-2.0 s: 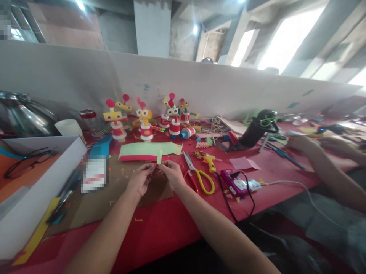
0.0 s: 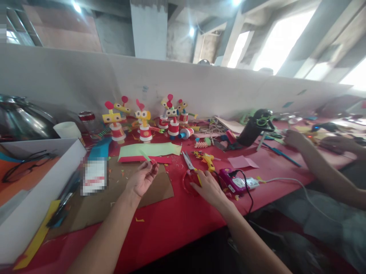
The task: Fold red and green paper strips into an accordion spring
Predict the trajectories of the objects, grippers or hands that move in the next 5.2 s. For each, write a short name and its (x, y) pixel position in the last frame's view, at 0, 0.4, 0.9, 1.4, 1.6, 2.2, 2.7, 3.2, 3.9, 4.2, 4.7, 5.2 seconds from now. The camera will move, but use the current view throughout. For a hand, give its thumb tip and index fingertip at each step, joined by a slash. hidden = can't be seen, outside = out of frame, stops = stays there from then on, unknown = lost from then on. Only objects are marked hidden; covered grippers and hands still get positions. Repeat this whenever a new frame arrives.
scissors with red and yellow handles: (194, 170) (194, 171) (176, 189) (176, 186) (177, 186) (181, 186) (187, 175) (188, 173) stops
yellow hot glue gun: (208, 160) (208, 160) (208, 160) (208, 160) (208, 160) (208, 160) (208, 160) (208, 160) (208, 160) (207, 158) (198, 157) (184, 166)
right hand: (194, 182)/(196, 172) (196, 187)/(196, 169) (181, 199)/(179, 183) (179, 197)/(178, 181) (179, 197)/(177, 181) (184, 194)/(183, 180) (188, 183)/(190, 173) (191, 179)/(193, 174) (192, 159)/(191, 156) (208, 164)/(208, 160) (195, 160)/(193, 161) (182, 176)/(181, 170)

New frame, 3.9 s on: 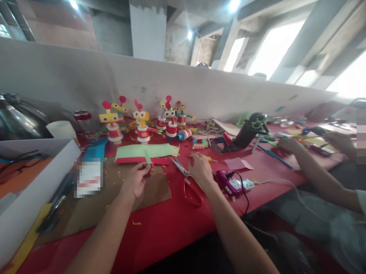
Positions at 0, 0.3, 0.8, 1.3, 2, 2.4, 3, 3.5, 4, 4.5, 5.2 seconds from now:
yellow hot glue gun: (206, 159) (204, 160) (197, 159) (183, 168) (177, 177) (177, 177) (202, 157) (200, 160) (202, 162) stops
right hand: (190, 161)/(188, 158) (205, 166)/(206, 162) (194, 162)/(191, 163) (180, 178)/(179, 172) (178, 188)/(176, 178) (177, 187)/(175, 176) (200, 158)/(201, 162) (197, 160)/(195, 160) (153, 169)/(154, 166) (158, 170)/(156, 169) (165, 164)/(162, 166)

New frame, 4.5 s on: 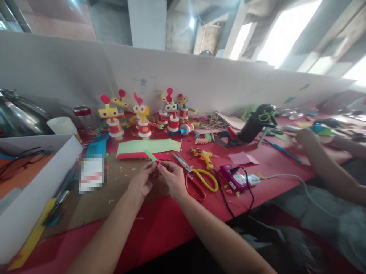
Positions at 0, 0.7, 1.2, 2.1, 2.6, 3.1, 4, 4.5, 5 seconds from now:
right hand: (159, 165)/(157, 164) (167, 160)/(164, 162) (160, 161)/(161, 165) (162, 167)/(155, 166) (164, 159)/(160, 159) (156, 161)/(157, 164) (157, 160)/(158, 161) (158, 160)/(157, 157) (159, 160)/(160, 158)

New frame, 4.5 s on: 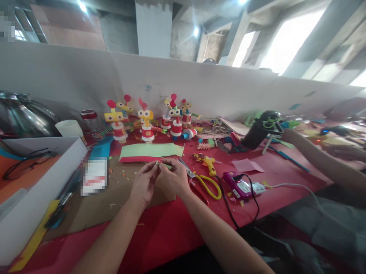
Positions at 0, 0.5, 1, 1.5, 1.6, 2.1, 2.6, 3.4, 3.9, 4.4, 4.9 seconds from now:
red and green folded paper spring: (159, 163) (160, 163) (160, 164) (158, 164) (159, 163) (160, 165) (158, 166) (152, 166) stops
yellow hot glue gun: (209, 162) (209, 162) (209, 162) (209, 162) (209, 162) (209, 162) (209, 162) (209, 162) (209, 162) (205, 155) (176, 179)
right hand: (161, 165)/(160, 161) (162, 165)/(163, 163) (160, 167)/(161, 164) (158, 168)/(159, 165) (160, 166)/(160, 164) (161, 166)/(162, 164) (159, 170)/(158, 167) (158, 184)/(146, 176) (211, 169)/(210, 164) (196, 165)/(199, 160) (176, 191)/(173, 183)

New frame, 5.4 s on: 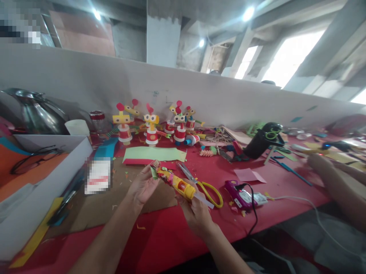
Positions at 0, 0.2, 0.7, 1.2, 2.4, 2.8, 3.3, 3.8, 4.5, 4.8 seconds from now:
red and green folded paper spring: (154, 170) (154, 170) (154, 170) (154, 170) (156, 167) (159, 169) (162, 170) (165, 171) (164, 168) (164, 173)
yellow hot glue gun: (181, 186) (181, 186) (179, 189) (174, 193) (212, 163) (215, 170) stops
left hand: (156, 167)/(154, 157) (157, 167)/(154, 158) (157, 167)/(155, 159) (157, 167)/(156, 159) (156, 165)/(153, 164) (158, 166)/(157, 166) (163, 169)/(162, 168) (165, 171)/(164, 169) (162, 168)/(162, 164) (160, 170)/(160, 168)
right hand: (179, 195)/(176, 181) (179, 194)/(176, 180) (180, 196)/(178, 181) (179, 199)/(176, 182) (208, 165)/(209, 168) (196, 167)/(197, 164) (165, 171)/(165, 169) (168, 174)/(168, 171) (170, 173)/(171, 171) (170, 176)/(167, 174)

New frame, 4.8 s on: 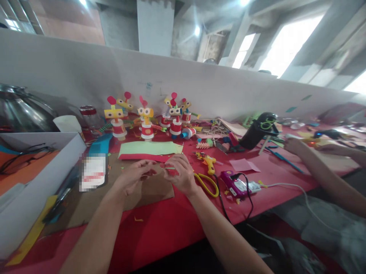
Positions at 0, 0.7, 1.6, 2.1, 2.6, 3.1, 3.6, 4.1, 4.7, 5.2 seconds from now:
red and green folded paper spring: (160, 167) (156, 162) (149, 156) (150, 155) (153, 156) (153, 159) (148, 158) (153, 160) (159, 159) (159, 162)
scissors with red and yellow handles: (195, 175) (195, 175) (189, 182) (181, 185) (177, 184) (179, 184) (192, 179) stops
left hand: (155, 164)/(156, 162) (152, 162)/(149, 155) (147, 160)/(143, 155) (148, 160)/(145, 154) (151, 161)/(146, 155) (152, 162)/(148, 156) (148, 161)/(145, 158) (149, 161)/(150, 160) (157, 160)/(155, 155) (158, 163)/(156, 161)
right hand: (166, 169)/(163, 167) (184, 175)/(177, 168) (191, 197)/(188, 176) (179, 201)/(180, 181) (180, 195)/(176, 178) (183, 194)/(179, 179) (196, 187)/(192, 178) (157, 161)/(150, 154) (161, 162)/(162, 158) (160, 165)/(161, 162)

